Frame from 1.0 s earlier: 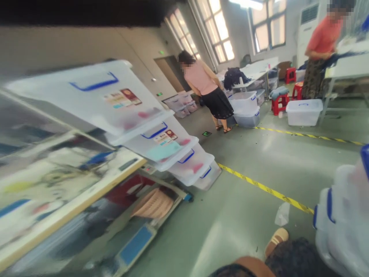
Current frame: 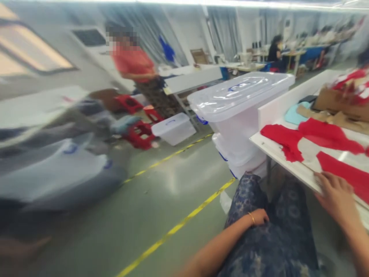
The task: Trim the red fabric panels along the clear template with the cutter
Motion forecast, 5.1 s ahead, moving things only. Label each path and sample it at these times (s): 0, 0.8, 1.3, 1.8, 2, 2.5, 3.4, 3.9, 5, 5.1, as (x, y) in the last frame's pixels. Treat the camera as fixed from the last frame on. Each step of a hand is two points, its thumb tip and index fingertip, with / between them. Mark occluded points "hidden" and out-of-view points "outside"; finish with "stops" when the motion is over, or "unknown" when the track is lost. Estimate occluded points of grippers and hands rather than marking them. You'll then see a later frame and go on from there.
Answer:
left hand: (270, 228)/(270, 223) (280, 226)/(280, 221) (277, 230)/(277, 226) (278, 230)/(278, 226) (277, 229)/(276, 225) (278, 226)/(278, 224) (303, 158)/(319, 160) (298, 162)/(315, 165) (307, 167)/(323, 173) (311, 169)/(325, 174)

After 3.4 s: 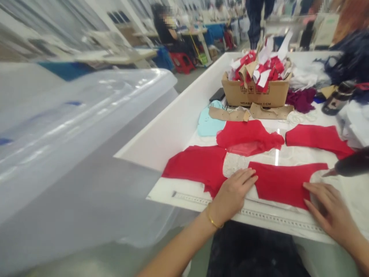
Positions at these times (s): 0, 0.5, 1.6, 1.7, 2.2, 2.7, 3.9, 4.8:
black electric cutter: (354, 164) (354, 164) (313, 139) (308, 137) (311, 137) (304, 135) (360, 140) (346, 140)
left hand: (238, 186)/(257, 177) (236, 193)/(256, 185) (249, 191)/(267, 190) (254, 192)/(268, 190) (270, 212)/(279, 197) (277, 212)/(276, 189) (270, 201)/(269, 183) (299, 214)/(299, 186)
right hand: (307, 198)/(303, 185) (340, 177)/(365, 160) (289, 144)/(299, 142) (287, 143)/(296, 140) (284, 138)/(297, 130) (277, 136)/(289, 128) (318, 136)/(336, 136) (308, 137)/(321, 137)

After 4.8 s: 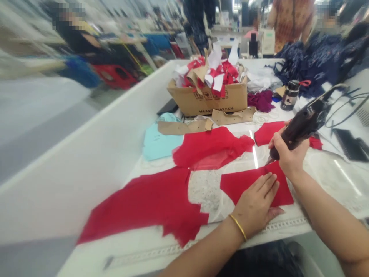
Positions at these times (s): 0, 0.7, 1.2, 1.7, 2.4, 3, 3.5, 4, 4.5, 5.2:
black electric cutter: (303, 127) (299, 129) (316, 124) (330, 120) (334, 117) (341, 116) hidden hidden hidden hidden
red fabric panel: (254, 185) (254, 185) (254, 185) (254, 185) (254, 185) (254, 185) (263, 185) (253, 211) (207, 228) (163, 193)
left hand: (285, 212)/(278, 183) (284, 212)/(279, 184) (285, 214)/(280, 185) (287, 216)/(280, 185) (285, 217)/(280, 186) (254, 184)/(259, 172) (233, 179)/(235, 175) (229, 224)/(217, 230) (160, 239)/(166, 228) (102, 215)/(112, 219)
right hand: (272, 132)/(283, 129) (271, 133)/(281, 131) (286, 127)/(297, 127) (294, 123)/(308, 123) (303, 121)/(319, 120) (308, 118)/(329, 110) unknown

